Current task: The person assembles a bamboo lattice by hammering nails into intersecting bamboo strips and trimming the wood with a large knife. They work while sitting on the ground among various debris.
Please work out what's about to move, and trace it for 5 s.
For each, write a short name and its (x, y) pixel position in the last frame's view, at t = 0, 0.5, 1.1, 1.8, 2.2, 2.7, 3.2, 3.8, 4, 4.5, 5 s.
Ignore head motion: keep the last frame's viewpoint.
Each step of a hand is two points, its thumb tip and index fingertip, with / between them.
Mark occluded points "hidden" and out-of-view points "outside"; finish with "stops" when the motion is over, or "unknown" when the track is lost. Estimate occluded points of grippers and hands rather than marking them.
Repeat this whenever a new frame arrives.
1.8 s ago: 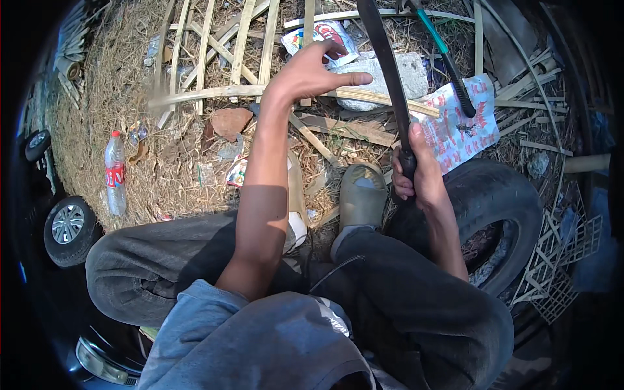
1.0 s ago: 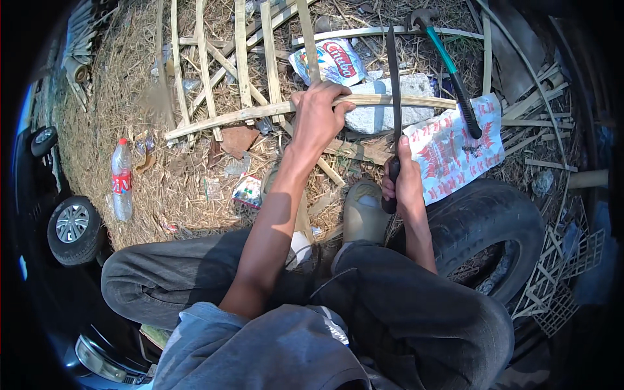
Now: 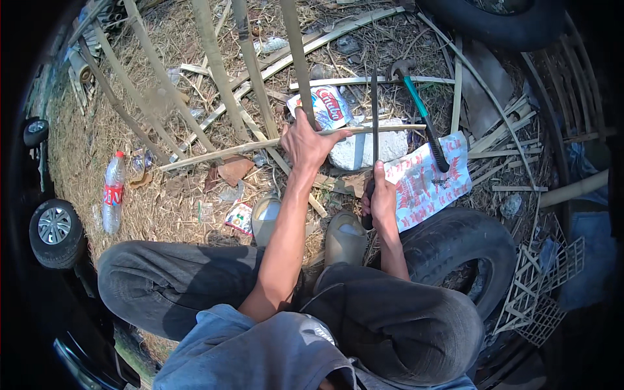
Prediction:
large dark knife: (375, 144) (378, 147) (429, 118) (379, 141) (377, 139) (389, 108) (444, 70) (384, 142) (464, 84) (466, 95) (404, 136)
bamboo lattice frame: (219, 73) (230, 86) (227, 101) (219, 58) (218, 73) (217, 66) (213, 81) (233, 85) (224, 98) (228, 106) (247, 97)
left hand: (349, 134)/(309, 114) (351, 133)/(310, 114) (349, 135)/(310, 117) (349, 138)/(309, 122) (348, 141)/(308, 119) (345, 138)/(304, 124) (340, 142)/(303, 126) (355, 134)/(315, 118) (344, 137)/(307, 121) (345, 140)/(309, 123) (366, 136)/(325, 114)
right hand: (381, 161)/(371, 191) (387, 163)/(377, 192) (434, 147)/(405, 178) (387, 158)/(380, 187) (389, 155)/(383, 187) (406, 142)/(394, 178) (439, 137)/(410, 169) (398, 152)/(391, 184) (471, 130)/(433, 156) (466, 144)/(427, 168) (415, 156)/(402, 191)

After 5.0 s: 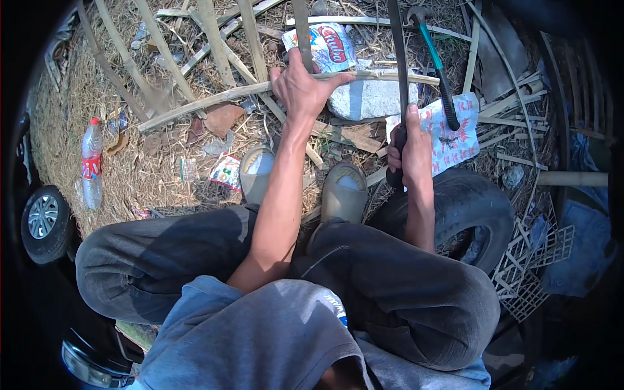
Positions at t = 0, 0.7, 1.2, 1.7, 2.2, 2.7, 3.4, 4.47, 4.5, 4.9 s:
large dark knife: (403, 83) (408, 76) (375, 97) (386, 74) (403, 75) (382, 79) (370, 69) (396, 49) (400, 46) (409, 77)
bamboo lattice frame: (215, 43) (207, 56) (216, 46) (200, 33) (192, 25) (219, 1) (207, 9) (198, 13) (194, 13) (208, 6)
left hand: (357, 80)/(308, 56) (326, 79)/(286, 63) (335, 79)/(294, 60) (345, 64)/(301, 47) (344, 57)/(298, 35) (338, 53)/(307, 18) (330, 53)/(301, 16) (321, 47)/(291, 21) (317, 43)/(285, 21) (314, 59)/(294, 16)
right hand: (416, 106)/(399, 144) (420, 98)/(388, 130) (388, 119)/(367, 145) (396, 89)/(381, 120) (412, 95)/(392, 126) (391, 105)/(370, 135) (377, 89)/(362, 122) (406, 70)/(384, 106) (414, 67)/(389, 105) (417, 108)/(392, 136)

